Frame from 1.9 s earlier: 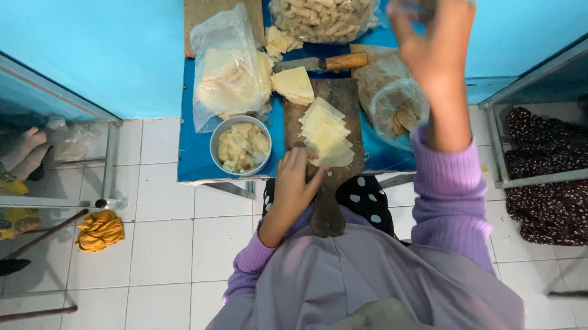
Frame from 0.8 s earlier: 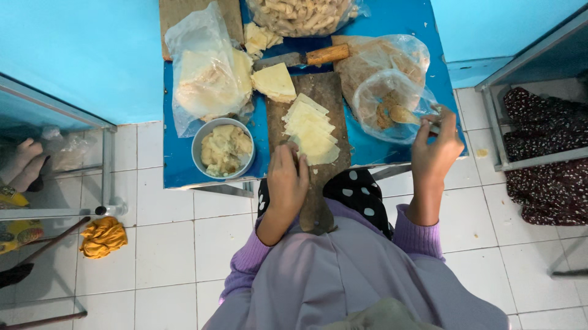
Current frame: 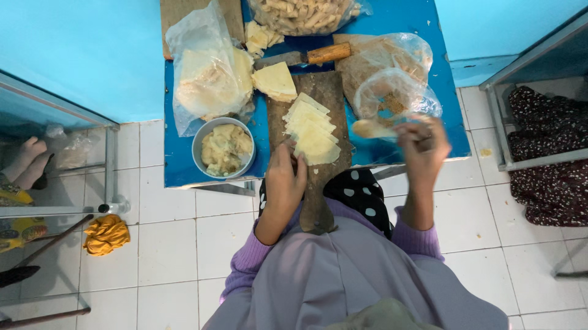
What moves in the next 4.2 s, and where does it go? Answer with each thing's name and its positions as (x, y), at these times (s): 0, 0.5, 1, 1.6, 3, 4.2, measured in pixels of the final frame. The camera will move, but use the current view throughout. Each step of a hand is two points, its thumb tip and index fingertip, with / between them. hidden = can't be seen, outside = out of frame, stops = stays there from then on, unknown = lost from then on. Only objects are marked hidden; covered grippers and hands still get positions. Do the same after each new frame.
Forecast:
small pale plastic spoon: (380, 131) (331, 149) (410, 122) (398, 115) stops
left hand: (301, 155)/(293, 144) (303, 152)/(295, 142) (305, 155)/(305, 149) (311, 159)/(314, 149) (314, 171)/(313, 154) (310, 158)/(311, 150)
right hand: (403, 131)/(413, 117) (345, 153)/(349, 150) (423, 122)/(440, 104) (338, 150)/(339, 131) (327, 160)/(322, 142) (322, 153)/(317, 127)

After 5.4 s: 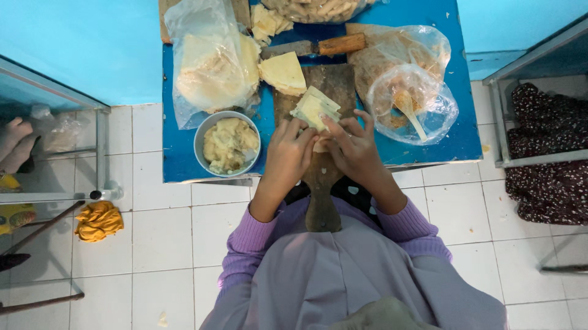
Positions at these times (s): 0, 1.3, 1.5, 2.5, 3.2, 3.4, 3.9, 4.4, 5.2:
small pale plastic spoon: (410, 114) (410, 114) (410, 114) (410, 114) (405, 109) (405, 112) (410, 111) (422, 111) (336, 136)
thin pale yellow pastry wrapper: (321, 134) (334, 107) (334, 122) hidden hidden hidden hidden hidden hidden
left hand: (316, 140)/(314, 135) (312, 139)/(301, 104) (324, 138)/(311, 107) (313, 141)/(299, 125) (309, 140)/(302, 135) (311, 136)/(305, 134) (307, 135)/(295, 119) stops
right hand: (326, 140)/(324, 115) (340, 112)/(355, 82) (341, 126)/(351, 89) outside (409, 125)/(425, 103) (410, 120)/(427, 99) (419, 111)/(430, 95) (440, 113)/(457, 97) (352, 136)/(364, 122)

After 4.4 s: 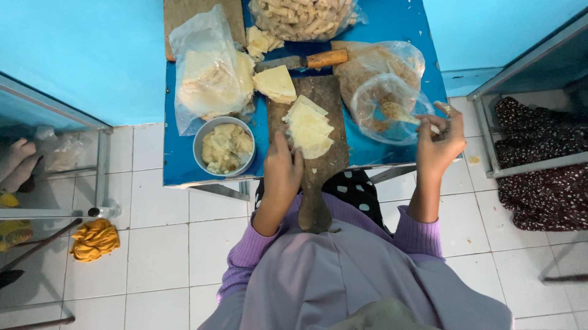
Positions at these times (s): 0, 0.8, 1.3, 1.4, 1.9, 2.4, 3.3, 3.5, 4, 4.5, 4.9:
small pale plastic spoon: (405, 117) (326, 141) (402, 121) (414, 120) (384, 124) stops
left hand: (299, 149)/(286, 126) (300, 144)/(287, 127) (297, 148)/(298, 135) (301, 149)/(301, 135) (308, 153)/(308, 141) (307, 153)/(310, 145) (309, 159)/(310, 148) (310, 162)/(308, 147) (303, 150)/(304, 142) (307, 153)/(307, 144) (304, 148)/(303, 142)
right hand: (423, 119)/(437, 105) (342, 142)/(352, 129) (420, 124)/(439, 107) (428, 121)/(448, 102) (331, 148)/(335, 125) (332, 143)/(339, 112) (320, 157)/(313, 136) (318, 152)/(315, 127) (318, 147)/(312, 125) (314, 151)/(310, 131) (313, 145)/(303, 127)

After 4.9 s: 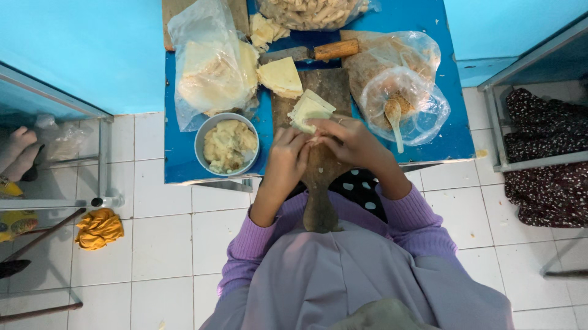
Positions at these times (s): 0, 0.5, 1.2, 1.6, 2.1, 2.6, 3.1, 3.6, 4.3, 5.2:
small pale plastic spoon: (396, 123) (396, 123) (396, 123) (396, 123) (396, 123) (396, 123) (393, 120) (405, 108) (382, 118) (390, 113)
thin pale yellow pastry wrapper: (313, 134) (312, 129) (306, 120) (322, 111) (340, 138) hidden hidden hidden hidden hidden
left hand: (309, 144)/(309, 138) (308, 137)/(307, 134) (300, 129)/(298, 116) (297, 131)/(291, 112) (321, 149)/(306, 123) (311, 145)/(299, 124) (312, 135)/(301, 128) (301, 129)/(294, 127) (302, 134)/(294, 119) (301, 130)/(302, 121)
right hand: (319, 141)/(309, 122) (318, 137)/(307, 119) (317, 133)/(308, 116) (327, 114)/(330, 89) (340, 148)/(342, 98) outside (389, 138)/(407, 113) (418, 111)/(428, 97) (412, 123)/(424, 108) (415, 121)/(438, 109)

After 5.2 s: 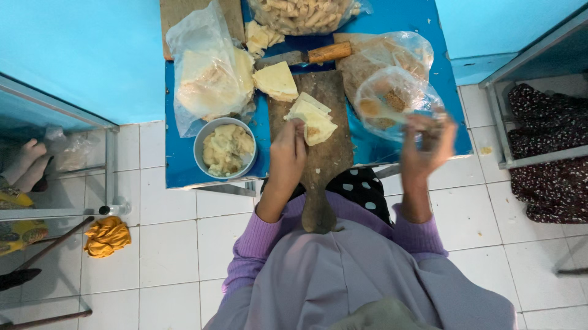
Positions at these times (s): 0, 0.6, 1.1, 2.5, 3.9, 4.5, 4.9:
small pale plastic spoon: (386, 113) (400, 120) stops
thin pale yellow pastry wrapper: (316, 129) (318, 128) (318, 128) (312, 126) (309, 117) (303, 105) (314, 106)
left hand: (299, 133)/(300, 123) (309, 138)/(309, 130) (310, 140)/(312, 130) (312, 136)/(309, 132) (303, 125)/(304, 123) (299, 118)/(296, 102) (301, 117)/(289, 90)
right hand: (412, 119)/(433, 107) (335, 134)/(340, 112) (331, 130)/(334, 105) (320, 133)/(316, 109) (314, 127)/(308, 102) (311, 118)/(303, 99) (315, 107)/(319, 78)

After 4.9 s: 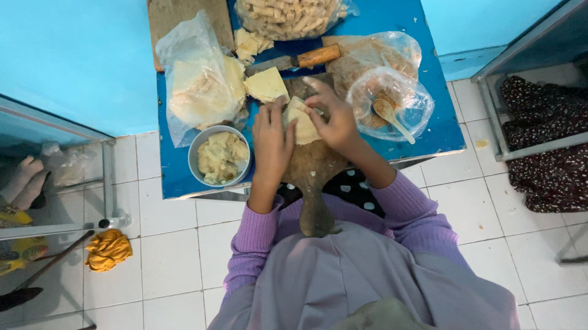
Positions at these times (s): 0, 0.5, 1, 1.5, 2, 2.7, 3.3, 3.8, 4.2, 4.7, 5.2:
small pale plastic spoon: (392, 119) (392, 119) (392, 119) (392, 116) (393, 106) (355, 124) (319, 129) (392, 113) (392, 119) stops
thin pale yellow pastry wrapper: (307, 109) (312, 134) hidden hidden hidden hidden hidden hidden hidden hidden hidden
left hand: (294, 121)/(281, 94) (307, 135)/(281, 103) (306, 135)/(291, 114) (297, 136)/(287, 131) (290, 131)/(281, 123) (287, 133)/(277, 122) (289, 130)/(278, 121) (293, 131)/(286, 124) (297, 133)/(295, 128) (298, 138)/(301, 132) (297, 140)/(298, 133)
right hand: (308, 110)/(311, 81) (321, 138)/(302, 99) outside (402, 129)/(410, 107) (398, 111)/(407, 95) (383, 124)/(390, 107) (345, 144)/(334, 133) (413, 117)/(428, 108) (348, 130)/(354, 117) (317, 125)/(321, 118) (315, 145)/(307, 122)

